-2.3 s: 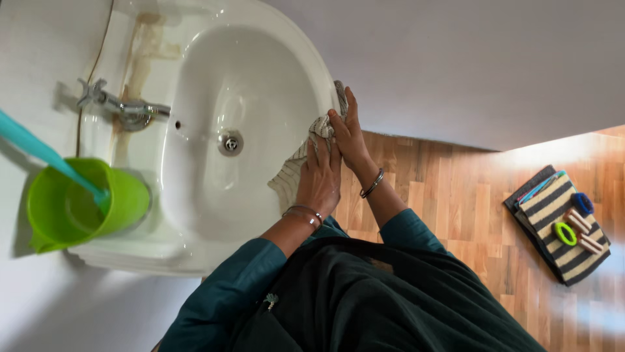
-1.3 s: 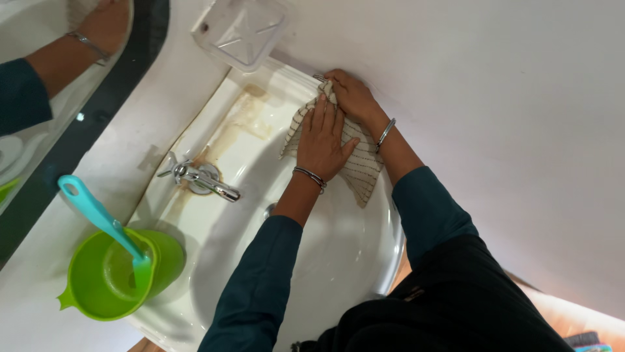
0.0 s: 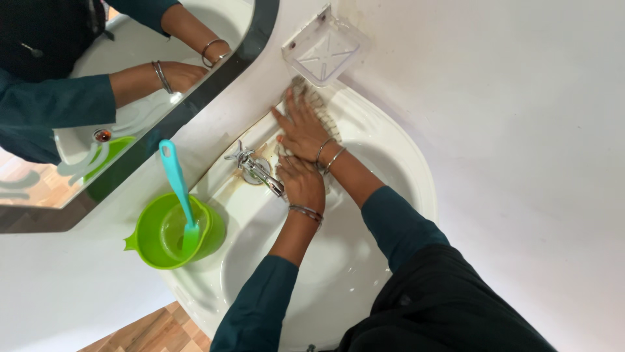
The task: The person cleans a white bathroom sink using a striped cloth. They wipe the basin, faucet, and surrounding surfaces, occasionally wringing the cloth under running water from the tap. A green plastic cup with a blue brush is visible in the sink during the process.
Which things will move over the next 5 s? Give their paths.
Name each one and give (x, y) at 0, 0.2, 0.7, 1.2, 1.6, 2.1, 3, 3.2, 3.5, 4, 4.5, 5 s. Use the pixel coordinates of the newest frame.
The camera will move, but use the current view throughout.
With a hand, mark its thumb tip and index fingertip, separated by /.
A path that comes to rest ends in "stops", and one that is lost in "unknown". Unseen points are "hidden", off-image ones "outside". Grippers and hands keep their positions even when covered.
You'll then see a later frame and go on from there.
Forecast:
beige striped cloth: (309, 122) (283, 154) (327, 137) (393, 201) (354, 307) (201, 308) (255, 208) (233, 227) (225, 220) (270, 260) (253, 179) (245, 186)
left hand: (309, 170)/(296, 154) (310, 192)/(303, 184) (346, 164)/(340, 141) (397, 235)/(406, 215) (333, 344)/(350, 335) outside (252, 239)/(252, 225) (243, 271)/(241, 246) (247, 267)/(252, 242) (246, 256)/(255, 242) (263, 174)/(256, 164) (249, 185)/(247, 164)
right hand: (279, 139)/(276, 108) (264, 177)/(250, 156) (324, 138)/(324, 117) (399, 201)/(421, 179) (350, 320)/(385, 302) (211, 341)/(223, 320) (270, 219)/(283, 190) (251, 239)/(246, 212) (227, 216)/(215, 194) (286, 245)/(278, 236) (262, 193)/(271, 169) (269, 190)/(275, 178)

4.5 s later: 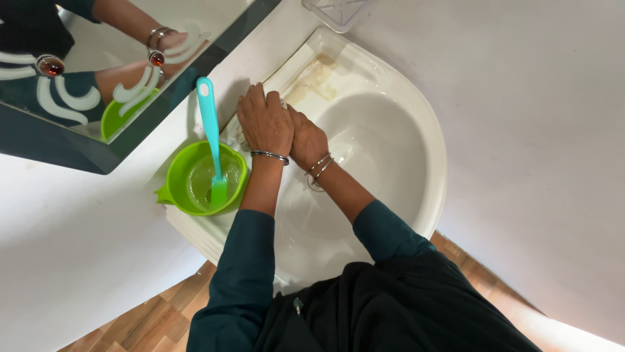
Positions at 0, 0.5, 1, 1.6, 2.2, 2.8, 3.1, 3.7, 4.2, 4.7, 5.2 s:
beige striped cloth: (271, 117) (270, 122) (274, 101) (298, 83) (299, 166) (367, 212) (416, 125) (330, 121) (311, 208) (343, 147) (350, 198)
left hand: (283, 109)/(275, 100) (280, 115)/(274, 93) (281, 99)/(271, 80) (304, 97)/(304, 76) (291, 192)/(289, 171) (354, 255)/(361, 220) (404, 186)/(404, 149) (328, 174)/(335, 139) (315, 234)/(315, 226) (341, 209)/(344, 160) (330, 208)/(332, 186)
right hand: (281, 131)/(287, 106) (291, 124)/(294, 113) (281, 123)/(288, 85) (320, 95)/(317, 69) (278, 177)/(284, 152) (354, 257)/(357, 245) (404, 164)/(400, 137) (314, 137)/(321, 114) (303, 250)/(291, 245) (339, 184)/(324, 157) (325, 237)/(332, 204)

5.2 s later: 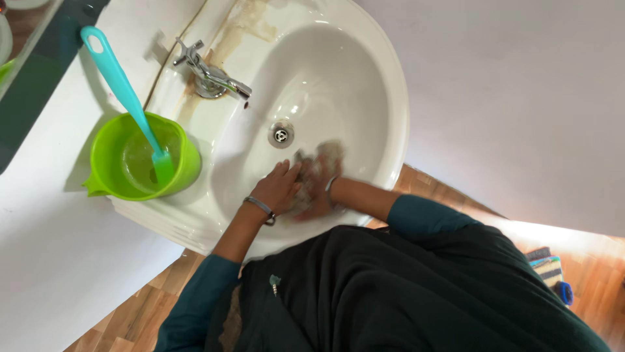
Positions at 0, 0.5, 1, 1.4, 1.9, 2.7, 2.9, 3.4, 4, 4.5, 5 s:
beige striped cloth: (317, 171) (354, 196) (322, 132) (326, 216) (375, 121) (332, 133) (326, 145) (333, 153) (347, 155) (355, 148) (334, 47)
left hand: (298, 186)/(297, 163) (332, 252)/(332, 205) (289, 209)/(283, 182) (276, 210)/(274, 186) (298, 175)/(296, 145) (309, 151)/(306, 149) (291, 123)/(291, 132) (294, 129)/(295, 129) (299, 239)/(301, 214) (382, 182)/(374, 158) (371, 84)/(357, 56)
right hand: (300, 217)/(302, 181) (340, 239)/(340, 205) (317, 165)/(312, 127) (341, 245)/(327, 220) (378, 131)/(369, 117) (351, 127)/(351, 150) (369, 128)/(360, 142) (384, 124)/(388, 125) (453, 125)/(464, 114) (381, 157)/(406, 128) (362, 51)/(381, 18)

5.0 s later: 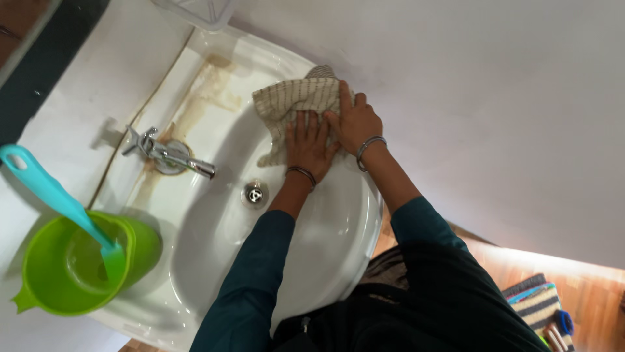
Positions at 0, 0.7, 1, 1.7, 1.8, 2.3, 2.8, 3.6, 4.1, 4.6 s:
beige striped cloth: (298, 108) (223, 55) (200, 52) (182, 72) (194, 61) (269, 64) (350, 149) (269, 300) (253, 218) (217, 136)
left hand: (339, 143)/(324, 114) (254, 56)/(220, 41) (243, 70)/(207, 55) (249, 112)/(212, 90) (256, 95)/(212, 62) (319, 95)/(288, 57) (355, 198)/(368, 164) (266, 343)/(270, 314) (249, 265)/(247, 239) (225, 189)/(220, 155)
right hand: (326, 114)/(345, 80) (218, 28)/(226, 22) (197, 37)/(200, 12) (193, 73)/(170, 37) (204, 47)/(192, 8) (280, 44)/(302, 35) (370, 151)/(378, 154) (279, 326)/(301, 295) (258, 249)/(260, 216) (234, 160)/(236, 131)

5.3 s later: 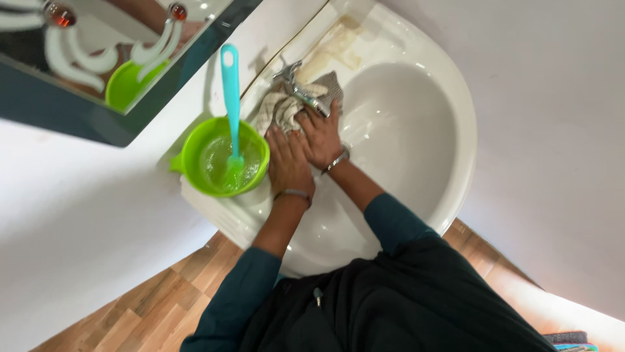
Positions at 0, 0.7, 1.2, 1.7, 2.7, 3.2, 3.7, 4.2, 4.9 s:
beige striped cloth: (291, 110) (276, 195) (210, 210) (236, 237) (404, 214) (387, 235) (461, 174) (475, 66) (440, 19)
left hand: (301, 163)/(290, 135) (281, 249)/(269, 211) (229, 257)/(202, 212) (240, 270)/(229, 257) (388, 256)/(413, 239) (376, 267)/(399, 252) (465, 229)/(470, 195) (500, 114)/(491, 77) (464, 23)/(454, 0)
right hand: (297, 135)/(298, 117) (279, 229)/(283, 222) (224, 251)/(222, 225) (254, 271)/(245, 260) (415, 238)/(421, 214) (401, 249)/(415, 233) (474, 186)/(485, 163) (489, 69)/(483, 49) outside/(439, 8)

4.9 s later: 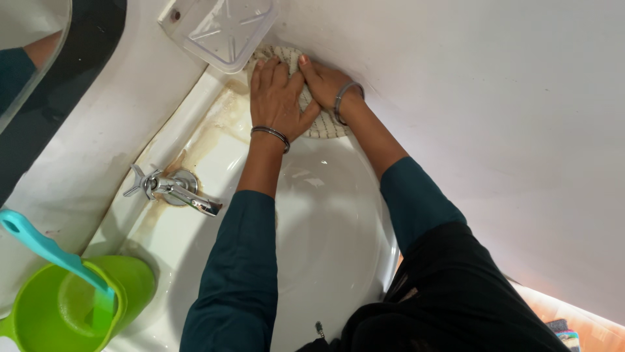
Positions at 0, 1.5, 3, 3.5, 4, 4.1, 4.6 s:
beige striped cloth: (298, 90) (247, 121) (327, 285) (314, 151) (240, 193) (225, 216) outside
left hand: (318, 97)/(301, 72) (284, 151)/(259, 121) (350, 308)/(352, 277) (332, 183)/(321, 157) (245, 240)/(237, 213) (229, 264)/(219, 239) outside
right hand: (301, 58)/(305, 65) (262, 140)/(261, 105) (343, 302)/(341, 276) (331, 183)/(323, 148) (237, 210)/(241, 174) (223, 242)/(230, 197) outside/(209, 342)

